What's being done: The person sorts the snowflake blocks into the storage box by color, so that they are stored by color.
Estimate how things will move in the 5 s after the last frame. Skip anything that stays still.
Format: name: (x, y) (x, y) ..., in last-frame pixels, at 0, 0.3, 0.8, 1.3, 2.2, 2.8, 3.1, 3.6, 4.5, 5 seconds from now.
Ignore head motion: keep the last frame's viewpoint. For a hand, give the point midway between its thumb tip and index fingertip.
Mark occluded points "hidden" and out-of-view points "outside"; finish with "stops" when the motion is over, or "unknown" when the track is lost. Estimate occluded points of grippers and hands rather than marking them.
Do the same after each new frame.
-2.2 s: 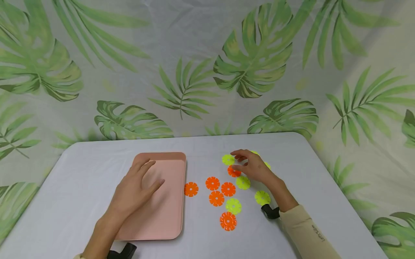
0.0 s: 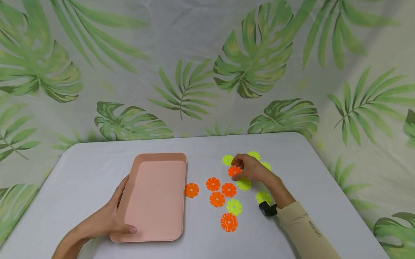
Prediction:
orange snowflake block: (234, 172) (235, 170) (236, 169) (232, 165) (219, 157) (209, 157) (205, 157) (197, 159) (184, 162) (179, 166)
left hand: (135, 198) (132, 202) (132, 206) stops
right hand: (235, 171) (235, 169) (235, 169) (231, 166) (220, 153) (212, 153) (208, 153) (201, 155) (188, 158) (182, 162)

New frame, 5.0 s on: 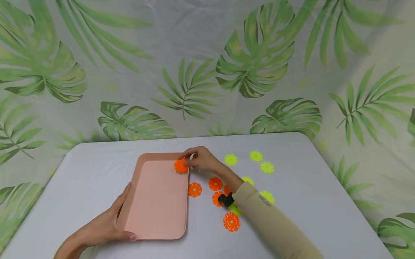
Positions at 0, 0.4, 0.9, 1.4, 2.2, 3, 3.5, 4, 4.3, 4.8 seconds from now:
orange snowflake block: (195, 189) (195, 189) (195, 189) (195, 189) (195, 189) (195, 189) (195, 190) (197, 187) (198, 185) (198, 173)
right hand: (185, 161) (184, 161) (183, 159) (187, 160) (198, 167) (198, 179) (198, 188) (201, 185) (202, 180) (202, 169)

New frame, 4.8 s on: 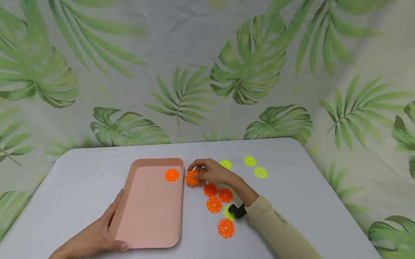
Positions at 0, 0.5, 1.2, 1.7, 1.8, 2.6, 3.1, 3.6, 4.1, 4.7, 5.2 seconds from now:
orange snowflake block: (193, 178) (190, 169) (178, 169) (173, 167) (172, 167) (166, 165) (161, 170) (158, 171) stops
right hand: (196, 174) (192, 164) (182, 165) (177, 164) (176, 164) (170, 163) (164, 166) (161, 168) (162, 169) (166, 167) (178, 162)

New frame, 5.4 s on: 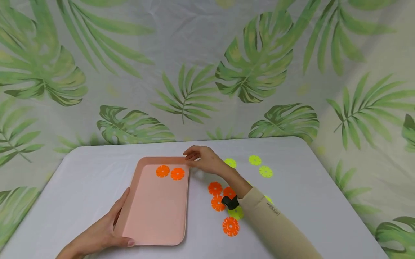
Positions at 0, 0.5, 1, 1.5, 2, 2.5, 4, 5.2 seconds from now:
orange snowflake block: (215, 189) (215, 189) (215, 189) (215, 189) (216, 190) (217, 192) (199, 163) (183, 161)
right hand: (189, 160) (201, 162) (212, 166) (216, 177) (217, 188) (218, 192) (203, 160) (190, 158)

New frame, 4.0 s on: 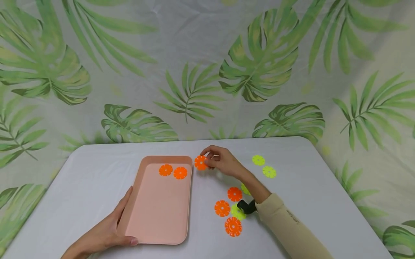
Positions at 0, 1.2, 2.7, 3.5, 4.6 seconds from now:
orange snowflake block: (202, 163) (186, 160) (157, 168) (153, 170) (152, 171)
right hand: (206, 159) (193, 157) (162, 164) (160, 167) (165, 159)

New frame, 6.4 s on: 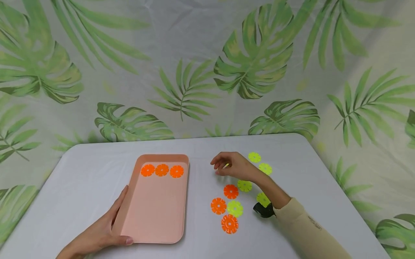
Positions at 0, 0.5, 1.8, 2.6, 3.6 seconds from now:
orange snowflake block: (231, 191) (231, 191) (232, 192) (229, 185) (214, 175)
right hand: (217, 168) (225, 179) (236, 191) (232, 185) (219, 170)

